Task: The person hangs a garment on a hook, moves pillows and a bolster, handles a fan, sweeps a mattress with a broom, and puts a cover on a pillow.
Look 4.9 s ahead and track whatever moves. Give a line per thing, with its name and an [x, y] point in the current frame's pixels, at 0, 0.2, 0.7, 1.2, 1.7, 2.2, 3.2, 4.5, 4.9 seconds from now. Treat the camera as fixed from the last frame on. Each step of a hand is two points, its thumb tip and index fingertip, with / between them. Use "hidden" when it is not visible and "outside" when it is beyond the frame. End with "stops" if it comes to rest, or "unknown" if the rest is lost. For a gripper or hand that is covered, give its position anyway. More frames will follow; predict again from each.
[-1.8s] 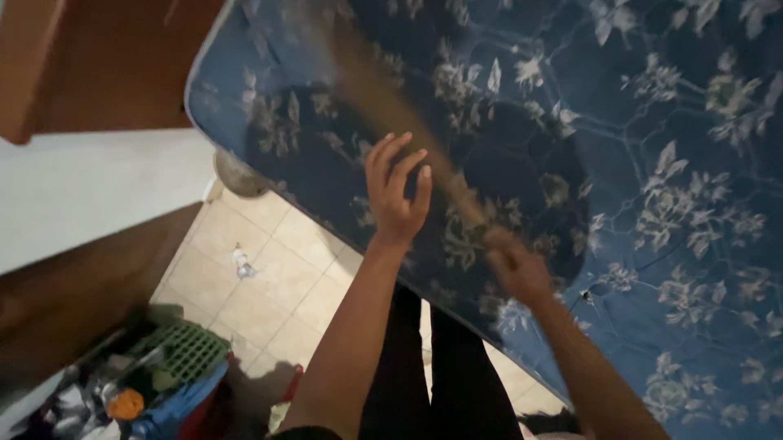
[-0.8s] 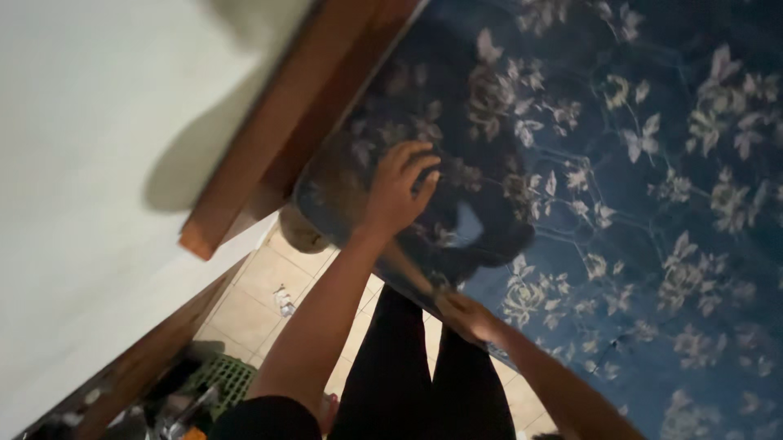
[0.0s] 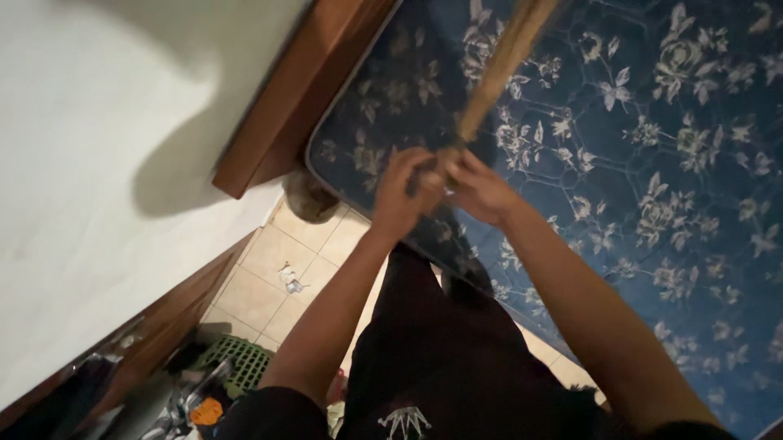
straw stick broom: [495, 76] [414, 61] [290, 63] [298, 45] [298, 45] [298, 45] hidden hidden hidden
left hand: [435, 175]/[427, 154] [377, 156]/[368, 139] [261, 139]/[239, 117] [342, 155]/[331, 138] [515, 210]/[516, 185] [638, 370]/[644, 353] outside outside outside
right hand: [454, 165]/[450, 148] [393, 133]/[392, 116] [269, 101]/[280, 97] [403, 135]/[404, 136] [565, 262]/[559, 261] [590, 389]/[578, 379] outside outside outside

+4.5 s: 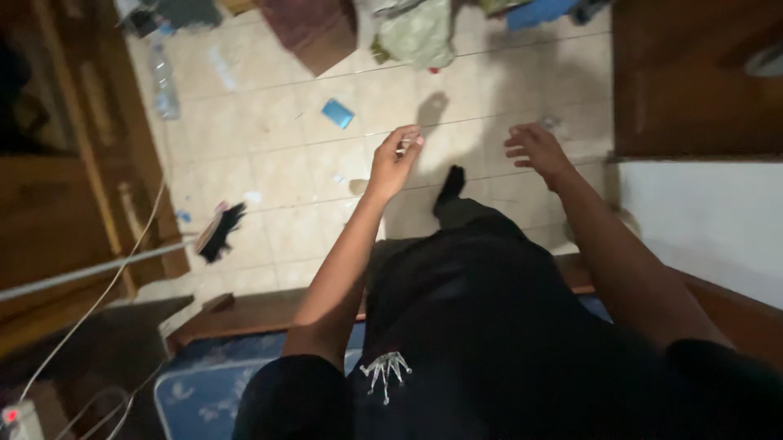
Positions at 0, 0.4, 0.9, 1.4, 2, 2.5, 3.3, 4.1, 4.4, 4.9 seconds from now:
olive green cloth with white swirls: [499, 5] [499, 5] outside [516, 13] [673, 35] outside [543, 4] stops
pale green sheet: [416, 34] [416, 34] [416, 34] [416, 34] [416, 34] [416, 34] [445, 6] [441, 25] [441, 20] [442, 11]
left hand: [419, 142]/[416, 129] [492, 48]/[488, 34] outside outside outside outside [431, 25]/[436, 13] outside outside outside
right hand: [514, 129]/[511, 131] [574, 16]/[566, 18] outside outside outside outside [438, 1]/[443, 3] [428, 18]/[446, 9] [428, 14]/[434, 10] [452, 12]/[450, 10]

